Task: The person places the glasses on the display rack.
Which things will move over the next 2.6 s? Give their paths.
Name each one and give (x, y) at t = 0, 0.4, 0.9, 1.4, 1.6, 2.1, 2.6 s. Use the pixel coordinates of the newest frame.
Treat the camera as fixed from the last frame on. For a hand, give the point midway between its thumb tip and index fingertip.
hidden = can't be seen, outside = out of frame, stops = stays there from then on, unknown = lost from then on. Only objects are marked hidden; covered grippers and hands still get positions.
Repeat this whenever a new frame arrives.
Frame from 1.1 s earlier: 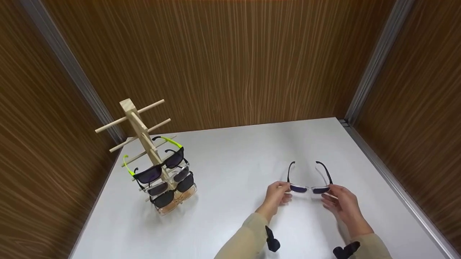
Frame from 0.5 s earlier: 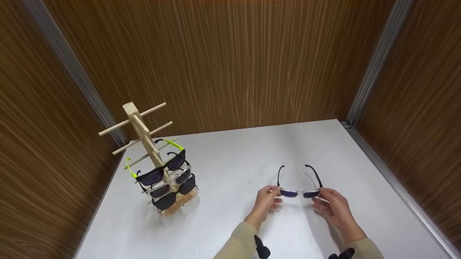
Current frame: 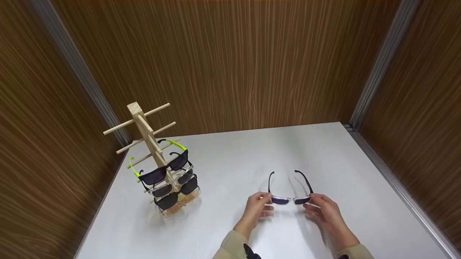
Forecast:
clear-framed sunglasses with black arms: (291, 199) (283, 200) (277, 200) (265, 198) (260, 197) (252, 190) (239, 182)
left hand: (275, 193) (268, 194) (260, 195) (248, 195) (243, 194) (231, 190) (220, 186)
right hand: (314, 193) (305, 194) (298, 192) (286, 188) (281, 186) (271, 176) (259, 166)

